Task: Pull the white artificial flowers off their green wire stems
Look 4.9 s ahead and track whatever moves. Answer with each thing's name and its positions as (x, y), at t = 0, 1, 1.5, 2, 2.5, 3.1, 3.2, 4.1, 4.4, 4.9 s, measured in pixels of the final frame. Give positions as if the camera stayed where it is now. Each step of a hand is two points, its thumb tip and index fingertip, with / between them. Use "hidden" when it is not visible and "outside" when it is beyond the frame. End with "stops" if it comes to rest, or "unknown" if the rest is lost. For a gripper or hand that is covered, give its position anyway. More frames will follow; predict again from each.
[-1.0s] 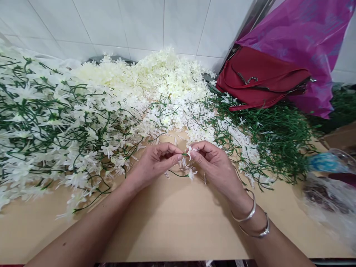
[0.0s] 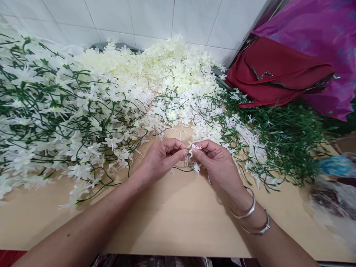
green wire sprig with white flowers: (189, 162) (189, 163) (189, 164) (190, 162) (152, 157) hidden hidden hidden hidden hidden
forked green wire stem: hidden hidden hidden hidden hidden hidden hidden hidden (189, 144) (199, 181)
left hand: (189, 152)/(187, 156) (190, 152)/(189, 155) (188, 154)/(187, 158) (190, 151)/(188, 156) (155, 146)/(155, 146) (155, 145)/(159, 147) (172, 149)/(175, 151) (174, 131)/(179, 128) (188, 143)/(186, 146) (192, 156)/(195, 156)
right hand: (191, 148)/(193, 151) (193, 147)/(193, 148) (191, 151)/(192, 152) (192, 150)/(193, 149) (170, 175)/(164, 171) (203, 143)/(198, 145) (201, 144)/(197, 146) (201, 144)/(195, 145) (206, 141)/(203, 143) (207, 141)/(207, 142)

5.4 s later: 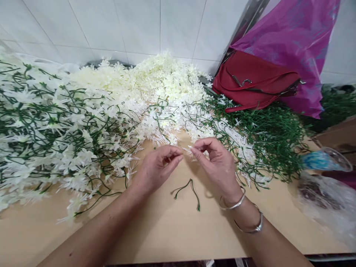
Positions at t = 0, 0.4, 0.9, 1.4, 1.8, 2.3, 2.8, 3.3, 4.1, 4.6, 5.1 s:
forked green wire stem: (190, 185) (189, 191) (186, 157) (182, 167) (178, 169) (171, 173) (171, 173) (171, 173) (171, 173) (177, 173) (170, 171)
small white artificial flower: hidden (172, 140) (172, 140) (172, 140) (172, 140) (172, 140) (177, 135) (190, 146) (195, 147) (198, 142) (187, 157)
left hand: (181, 158)/(183, 156) (192, 189)/(190, 188) (180, 158)/(186, 156) (182, 160)/(185, 160) (177, 167)/(183, 169) (169, 138)/(171, 134) (175, 133)/(175, 132) (189, 146)/(192, 146) (188, 154)/(189, 149) (188, 166)/(188, 170) (175, 161)/(174, 161)
right hand: (192, 149)/(194, 148) (202, 142)/(199, 142) (198, 144)/(197, 144) (184, 154)/(185, 153) (196, 145)/(198, 141) (195, 145)/(195, 143) (192, 147)/(192, 146) (192, 148)/(195, 145) (197, 144)/(200, 146) (195, 144)/(199, 142) (186, 153)/(187, 157)

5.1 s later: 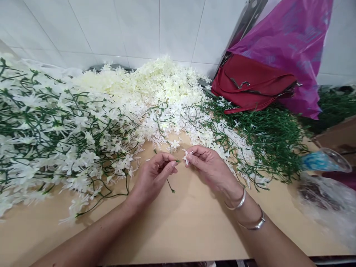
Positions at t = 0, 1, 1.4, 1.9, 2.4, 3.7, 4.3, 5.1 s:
forked green wire stem: (170, 172) (171, 176) (170, 176) (170, 176) (169, 176) (166, 179) stops
small white artificial flower: (186, 158) (178, 161) (176, 162) (178, 162) (176, 160) (181, 173) stops
small white artificial flower: (175, 145) (175, 145) (175, 145) (175, 145) (175, 145) (169, 151) (167, 146) (165, 151)
left hand: (175, 162)/(174, 163) (176, 162)/(176, 164) (175, 163)/(174, 164) (175, 161)/(175, 163) (175, 161)/(176, 164) (165, 151)/(166, 151) (164, 148)/(164, 148) (167, 150)/(164, 154)
right hand: (185, 155)/(186, 158) (177, 159)/(181, 158) (176, 161)/(178, 161) (176, 160)/(179, 159) (176, 161)/(179, 162) (181, 139)/(178, 139) (184, 142)/(184, 143) (177, 151)/(174, 148)

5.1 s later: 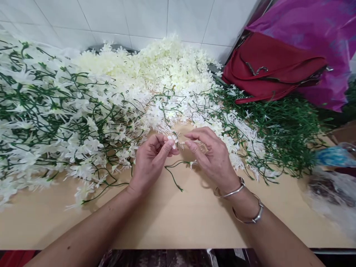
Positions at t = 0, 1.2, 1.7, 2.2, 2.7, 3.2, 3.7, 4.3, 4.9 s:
forked green wire stem: (172, 169) (172, 169) (172, 169) (172, 169) (172, 169) (172, 169) (178, 175) (179, 159) (176, 161)
small white artificial flower: (194, 163) (194, 163) (194, 163) (194, 163) (194, 163) (194, 163) (194, 163) (179, 179) (183, 183)
small white artificial flower: (172, 141) (184, 146) (179, 143) (176, 139) (186, 143) (186, 141) (197, 134) (199, 132) (191, 149)
left hand: (175, 139)/(172, 143) (184, 147)/(180, 149) (178, 142)/(176, 144) (178, 140)/(174, 138) (183, 149)/(185, 144) (180, 148)/(179, 137) (177, 194)/(182, 188) (187, 159)/(183, 152) (184, 151)/(182, 149)
right hand: (186, 141)/(182, 138) (188, 140)/(191, 149) (185, 144)/(183, 143) (187, 143)/(185, 147) (186, 148)/(190, 138) (187, 141)/(187, 143) (196, 132)/(202, 135) (200, 132)/(202, 132) (190, 150)/(193, 149)

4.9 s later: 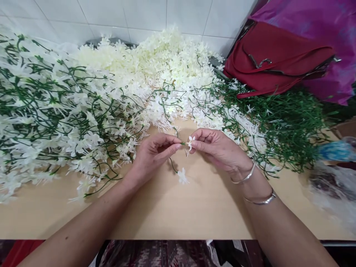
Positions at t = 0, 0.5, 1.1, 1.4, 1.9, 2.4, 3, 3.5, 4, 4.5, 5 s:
forked green wire stem: (175, 156) (173, 158) (175, 159) (175, 159) (175, 161) (172, 159) (170, 156) (128, 129) hidden hidden hidden
small white artificial flower: (182, 177) (180, 179) (181, 178) (181, 178) (180, 180) (176, 178) (182, 174) (147, 142) hidden hidden hidden
small white artificial flower: (191, 143) (187, 145) (185, 146) (183, 148) (187, 146) (182, 147) (178, 136) (110, 109) hidden hidden hidden
bent green wire stem: (176, 132) (176, 132) (176, 132) (176, 132) (176, 132) (176, 132) (184, 134) (190, 135) (196, 128) (187, 137) (187, 143)
left hand: (183, 146)/(182, 144) (184, 148)/(182, 149) (185, 147)/(181, 149) (184, 148)/(181, 150) (186, 148)/(184, 151) (183, 149)/(181, 150) (174, 139)/(172, 141) (120, 119)/(102, 102) (163, 141)/(161, 118) (177, 138)/(176, 129) (178, 137)/(177, 139)
right hand: (190, 144)/(192, 143) (186, 146)/(190, 145) (182, 147)/(187, 147) (181, 148)/(185, 149) (186, 147)/(187, 148) (181, 146)/(185, 148) (181, 150)/(185, 145) (195, 136)/(192, 140) (201, 126)/(200, 130) (191, 135)/(185, 138) (184, 139)/(186, 139)

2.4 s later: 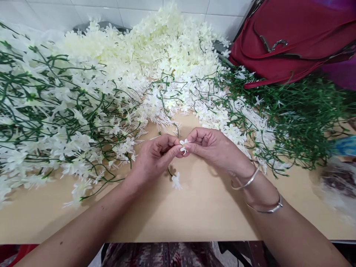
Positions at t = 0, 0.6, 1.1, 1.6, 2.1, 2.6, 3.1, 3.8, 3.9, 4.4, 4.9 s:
forked green wire stem: (171, 160) (169, 157) (118, 130) hidden hidden hidden hidden hidden hidden hidden hidden
small white artificial flower: (176, 180) (182, 175) (142, 144) hidden hidden hidden hidden hidden hidden hidden hidden
small white artificial flower: (184, 145) (178, 133) (93, 106) hidden hidden hidden hidden hidden hidden hidden hidden
bent green wire stem: (177, 130) (186, 130) (192, 131) (198, 124) (189, 133) (189, 140) (193, 141) stops
thin green wire stem: hidden hidden hidden hidden hidden hidden hidden (175, 103) (175, 103) (210, 125) (215, 120)
small white artificial flower: hidden hidden hidden hidden hidden hidden hidden hidden hidden (199, 127) (186, 120)
left hand: (184, 147)/(182, 148) (174, 137)/(171, 139) (107, 117)/(81, 97) (161, 141)/(157, 115) (177, 136)/(176, 126) (179, 136)/(177, 137) (174, 132)/(166, 133) (183, 139)/(181, 139) (182, 138)/(181, 138) (178, 135)/(177, 132) (179, 134)/(176, 133)
right hand: (181, 146)/(186, 147) (183, 148)/(186, 143) (197, 132)/(194, 137) (205, 122)/(203, 127) (193, 133)/(186, 136) (186, 137)/(187, 137) (199, 125)/(196, 128) (184, 100)/(182, 102) (186, 100)/(184, 103) (226, 122)/(221, 126) (218, 118)/(213, 116)

